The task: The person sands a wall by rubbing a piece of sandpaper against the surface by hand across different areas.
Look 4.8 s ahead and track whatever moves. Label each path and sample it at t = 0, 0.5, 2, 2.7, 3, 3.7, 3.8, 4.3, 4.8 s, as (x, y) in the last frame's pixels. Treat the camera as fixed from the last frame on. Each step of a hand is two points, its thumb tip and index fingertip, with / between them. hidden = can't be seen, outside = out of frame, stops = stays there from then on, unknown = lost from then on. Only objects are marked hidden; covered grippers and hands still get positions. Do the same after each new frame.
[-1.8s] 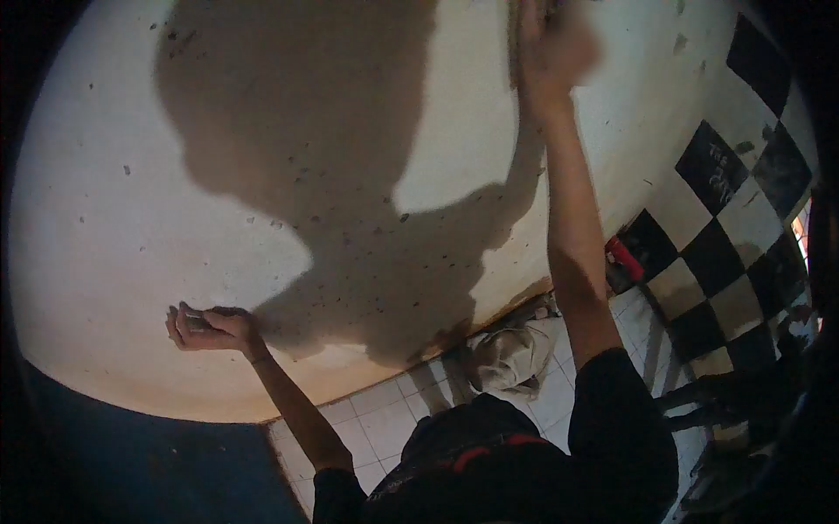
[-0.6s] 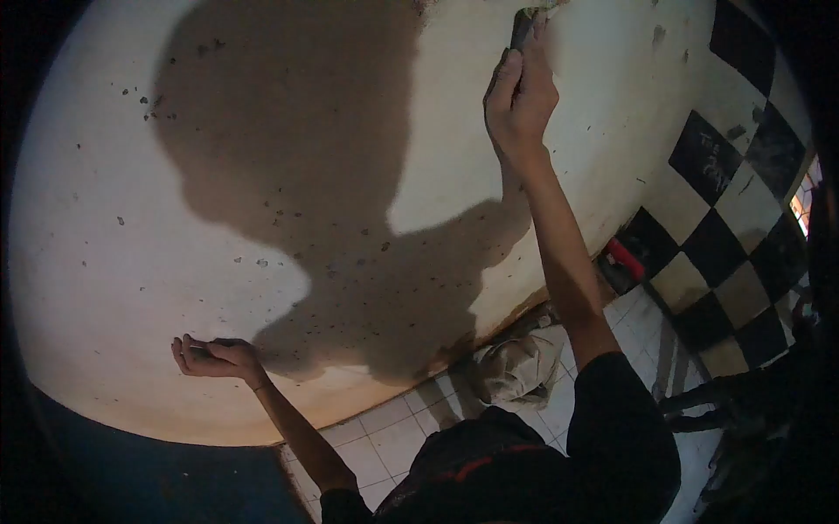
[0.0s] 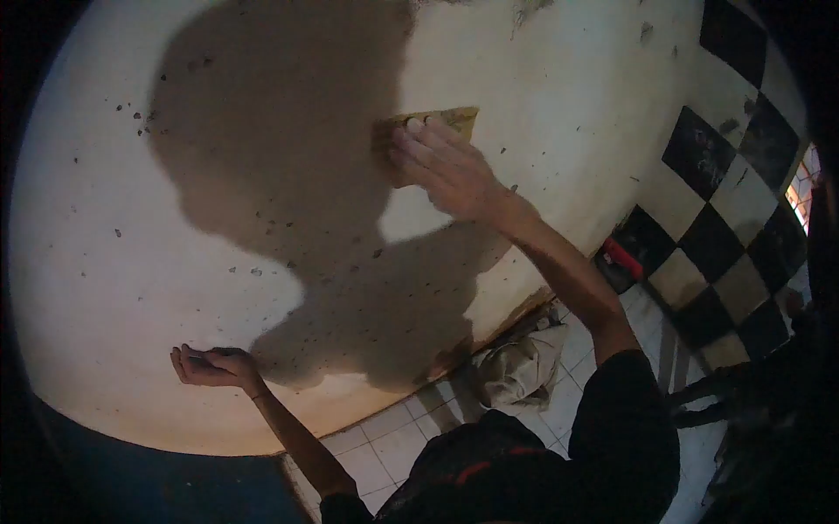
yellow-brown sandpaper sheet: (430, 134) (474, 118) (491, 109) (479, 110) (326, 98) (316, 158) (336, 162) (372, 148) (454, 179)
left hand: (202, 354)/(182, 344) (204, 354)/(187, 344) (507, 173)/(516, 123) (483, 149)/(496, 110) (349, 124)/(340, 80) (352, 207)/(314, 167) (353, 201)/(331, 154) (429, 166)/(423, 115) (459, 217)/(469, 174)
right hand: (425, 170)/(400, 154) (482, 138)/(457, 126) (495, 135)/(494, 113) (583, 117)/(586, 94) (581, 127)/(585, 105) (579, 130)/(581, 108) (579, 131)/(583, 109) (577, 132)/(581, 108) (579, 137)/(586, 112)

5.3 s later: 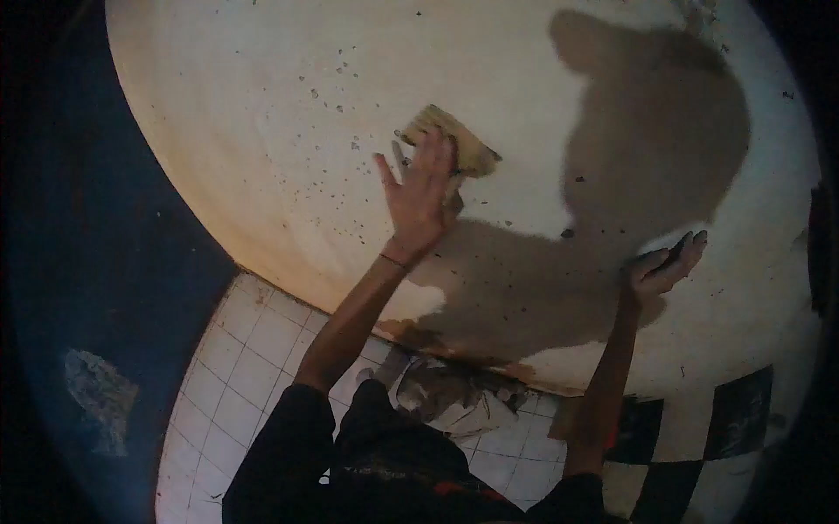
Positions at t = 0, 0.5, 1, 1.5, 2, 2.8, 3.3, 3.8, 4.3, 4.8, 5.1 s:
yellow-brown sandpaper sheet: (451, 143) (366, 104) (344, 82) (450, 121) (492, 153) (483, 79) (511, 110) (498, 134) (376, 38) (449, 132) (464, 126)
left hand: (443, 184)/(443, 139) (388, 129)/(371, 86) (347, 116)/(304, 76) (446, 158)/(431, 102) (505, 197)/(502, 143) (513, 129)/(518, 76) (533, 165)/(537, 148) (504, 188)/(519, 126) (412, 83)/(359, 16) (460, 185)/(456, 125) (476, 185)/(481, 122)

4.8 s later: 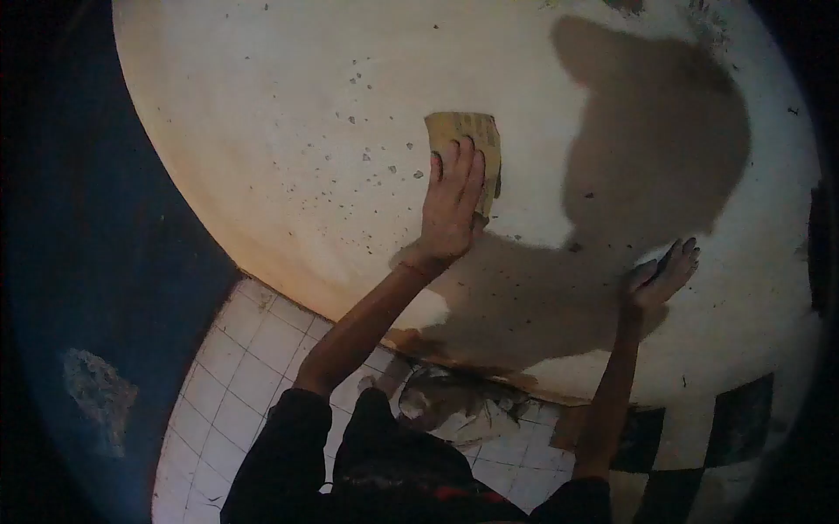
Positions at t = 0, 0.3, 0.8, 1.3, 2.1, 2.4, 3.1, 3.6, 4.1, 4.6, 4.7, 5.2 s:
yellow-brown sandpaper sheet: (465, 152) (479, 146) (276, 46) (396, 67) (480, 153) (445, 127) (518, 202) (525, 225) (634, 122) (681, 49) (535, 103) outside
left hand: (474, 201)/(473, 147) (488, 202)/(497, 144) (349, 71)/(294, 35) (432, 142)/(426, 83) (479, 203)/(484, 155) (422, 152)/(414, 102) (480, 213)/(491, 172) (511, 242)/(528, 240) (443, 180)/(459, 145) (361, 146)/(370, 108) stops
right hand: (657, 259)/(682, 237) (658, 261)/(683, 241) (658, 264)/(680, 242) (661, 267)/(685, 245) (660, 268)/(684, 245) (660, 266)/(684, 245) (661, 267)/(682, 246) (570, 265)/(586, 241) (597, 180)/(593, 140) (613, 121)/(611, 77) (576, 129)/(557, 86) (647, 32)/outside

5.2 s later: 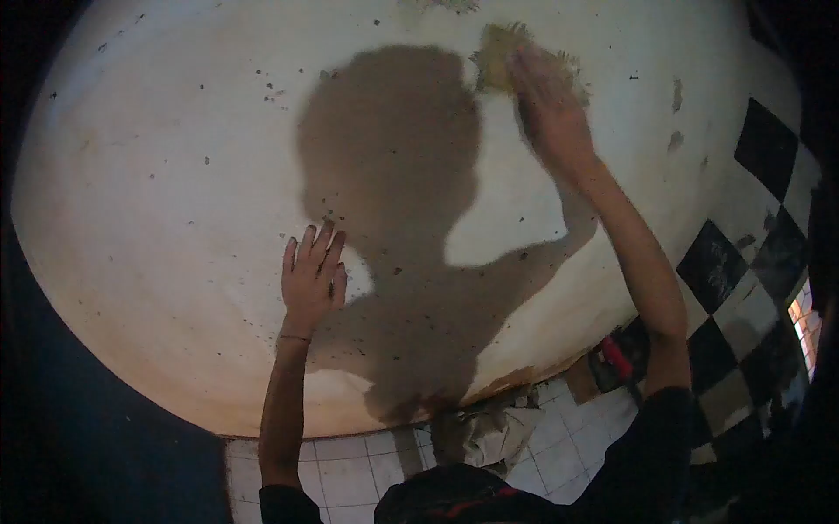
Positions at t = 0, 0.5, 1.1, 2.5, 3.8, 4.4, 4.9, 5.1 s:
yellow-brown sandpaper sheet: (511, 62) (436, 49) (344, 43) (235, 142) (524, 131) (481, 254) (500, 249) (500, 250)
right hand: (522, 101)/(511, 66) (461, 78)/(443, 35) (353, 92)/(320, 58) (267, 137)/(242, 118) (528, 163)/(520, 129) (495, 261)/(488, 240) (509, 261)/(500, 242) (501, 271)/(498, 246)

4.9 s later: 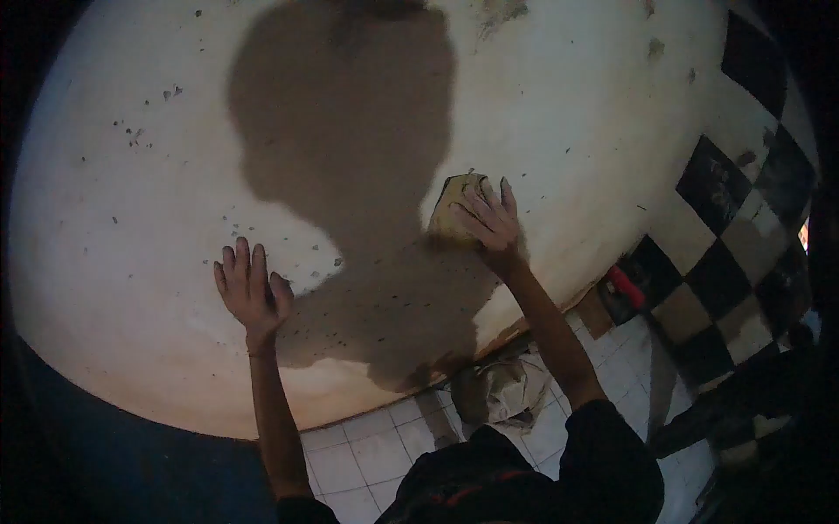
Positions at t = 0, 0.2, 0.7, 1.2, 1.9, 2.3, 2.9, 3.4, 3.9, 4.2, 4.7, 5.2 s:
yellow-brown sandpaper sheet: (459, 210) (458, 211) (512, 178) (530, 171) (582, 143) (557, 162) (474, 235) (526, 185) (521, 196) (550, 192) (507, 216) (563, 158)
left hand: (270, 274)/(256, 244) (270, 275)/(256, 244) (270, 272)/(257, 243) (268, 272)/(251, 245) (284, 263)/(257, 239) (280, 267)/(251, 243) stops
right hand: (473, 221)/(455, 203) (465, 235)/(454, 207) (511, 198)/(506, 172) (516, 197)/(520, 170) (555, 173)/(559, 144) (540, 181)/(538, 163) (489, 249)/(470, 237) (519, 201)/(526, 174) (507, 216)/(516, 190) (525, 216)/(529, 197) (509, 232)/(519, 208) (550, 176)/(556, 147)

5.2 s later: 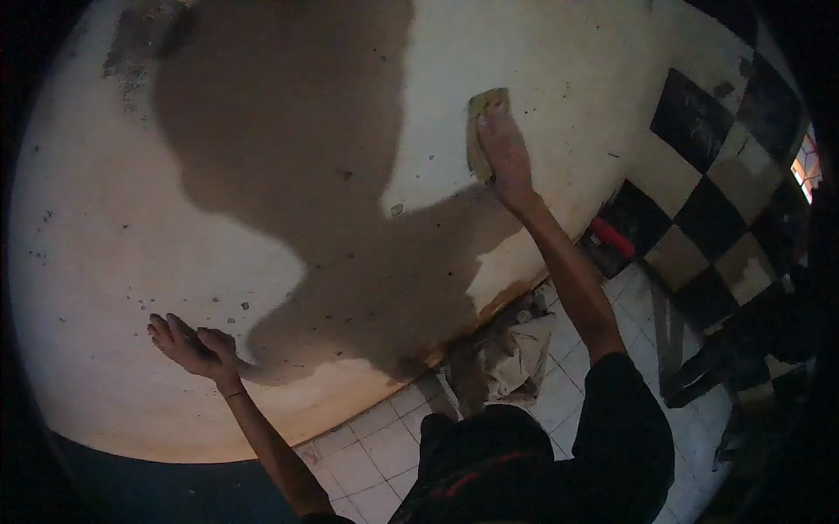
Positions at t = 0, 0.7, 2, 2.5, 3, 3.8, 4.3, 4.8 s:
yellow-brown sandpaper sheet: (488, 127) (476, 141) (516, 45) (479, 130) (551, 54) outside (317, 21) hidden
right hand: (476, 153)/(475, 116) (487, 158)/(474, 123) (499, 90)/(506, 49) (492, 153)/(471, 130) (525, 87)/(536, 43) (450, 28)/outside (372, 24)/outside outside

